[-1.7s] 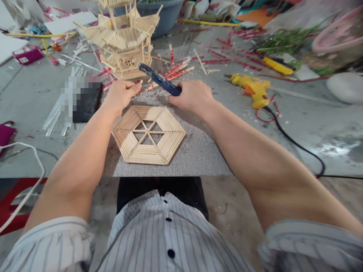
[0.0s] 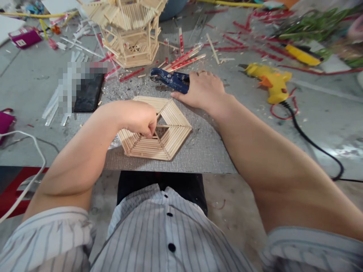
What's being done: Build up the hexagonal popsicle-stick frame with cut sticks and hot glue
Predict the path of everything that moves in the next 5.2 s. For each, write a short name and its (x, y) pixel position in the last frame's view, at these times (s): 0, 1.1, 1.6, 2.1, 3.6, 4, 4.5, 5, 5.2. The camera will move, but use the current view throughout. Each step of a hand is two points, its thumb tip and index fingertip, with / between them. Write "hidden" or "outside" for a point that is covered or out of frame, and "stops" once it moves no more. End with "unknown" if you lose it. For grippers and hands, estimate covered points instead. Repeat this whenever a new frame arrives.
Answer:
dark blue cutting pliers: (171, 79) (172, 79) (171, 80) (171, 80) (181, 49) (167, 68) stops
short cut wooden stick: hidden (161, 132) hidden hidden (163, 75) (148, 65) (147, 65) hidden hidden
left hand: (148, 136)/(148, 139) (158, 133)/(153, 135) (164, 134)/(159, 140) (164, 132)/(160, 141) (161, 84)/(157, 84) (150, 70)/(148, 72) (148, 70)/(151, 74) unknown
right hand: (168, 95)/(185, 82) (169, 94)/(186, 83) (169, 95)/(185, 82) (168, 95)/(184, 83) (181, 79)/(184, 65) (178, 91)/(175, 68) (177, 91)/(173, 70) (177, 91)/(174, 74) (177, 91)/(173, 73)

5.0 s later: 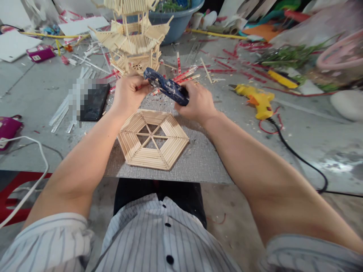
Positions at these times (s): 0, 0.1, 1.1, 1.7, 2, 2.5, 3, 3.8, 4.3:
right hand: (176, 105)/(173, 90) (176, 105)/(173, 90) (175, 104)/(174, 99) (177, 104)/(174, 91) (176, 104)/(173, 91) (175, 104)/(173, 97) (174, 104)/(172, 98) (176, 104)/(177, 92) (175, 107)/(176, 94)

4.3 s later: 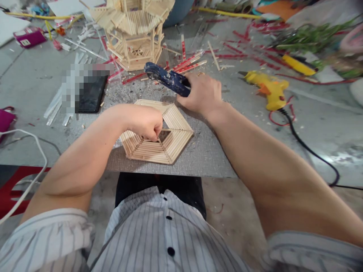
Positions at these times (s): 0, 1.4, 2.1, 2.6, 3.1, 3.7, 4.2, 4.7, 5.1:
dark blue cutting pliers: (168, 79) (167, 83) (168, 83) (174, 74) (174, 74) (173, 74) stops
hexagonal wooden stick frame: (156, 130) (157, 131) (162, 131) (162, 129) (161, 119) stops
left hand: (154, 138)/(152, 143) (154, 142)/(153, 145) (159, 143)/(161, 144) (163, 141)/(165, 140) (163, 130)/(164, 128) stops

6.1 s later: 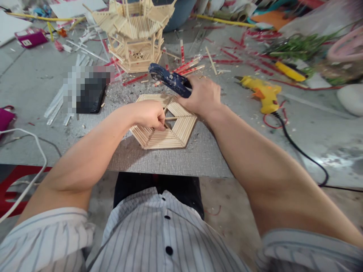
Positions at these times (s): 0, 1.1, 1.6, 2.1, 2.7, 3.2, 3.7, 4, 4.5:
left hand: (162, 130)/(159, 132) (156, 75)/(155, 81) (155, 75)/(154, 81) (156, 74)/(155, 81) (156, 75)/(150, 85) (158, 75)/(151, 85) (158, 74)/(150, 86) (159, 73)/(149, 85) (159, 72)/(150, 82)
right hand: (177, 98)/(181, 83) (180, 96)/(179, 72) (179, 96)/(178, 76) (179, 96)/(179, 76) (180, 96)/(181, 81) (180, 96)/(180, 78) (180, 97)/(181, 83) (180, 96)/(181, 87) (179, 94)/(180, 89)

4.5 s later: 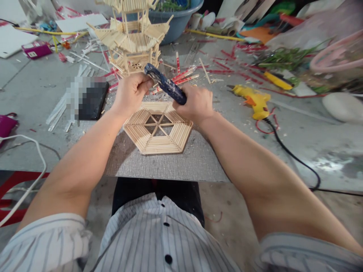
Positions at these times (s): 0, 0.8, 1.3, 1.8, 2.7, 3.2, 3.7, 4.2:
dark blue cutting pliers: (166, 83) (168, 86) (167, 86) (166, 85) (173, 82) (171, 86) (170, 87) (169, 88)
short cut wooden stick: hidden hidden hidden hidden (170, 121) (164, 133) hidden hidden
left hand: (157, 82)/(149, 91) (157, 84)/(143, 89) (156, 85)/(142, 90) (154, 84)/(142, 88) (166, 126)/(164, 126) (163, 134)/(159, 135) stops
right hand: (176, 101)/(177, 97) (177, 104)/(177, 88) (176, 104)/(178, 93) (176, 103)/(176, 98) (176, 97)/(182, 91) (174, 100)/(180, 92) stops

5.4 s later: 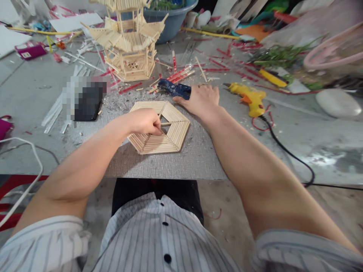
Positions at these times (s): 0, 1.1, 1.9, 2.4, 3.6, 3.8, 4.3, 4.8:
yellow hot glue gun: (248, 95) (263, 80) (205, 91) (193, 112) (196, 112) stops
short cut wooden stick: hidden (156, 100) (151, 89) (153, 87) (156, 88) stops
left hand: (160, 136)/(157, 136) (156, 104)/(160, 100) (152, 90)/(152, 92) (155, 86)/(150, 93) (158, 86)/(152, 94) (158, 87)/(153, 94) stops
right hand: (172, 98)/(187, 91) (249, 96)/(249, 96) (191, 106)/(193, 103) (184, 119)/(187, 112) (188, 117)/(191, 113) (187, 118)/(190, 113) (188, 118)/(191, 114) (189, 116)/(192, 113)

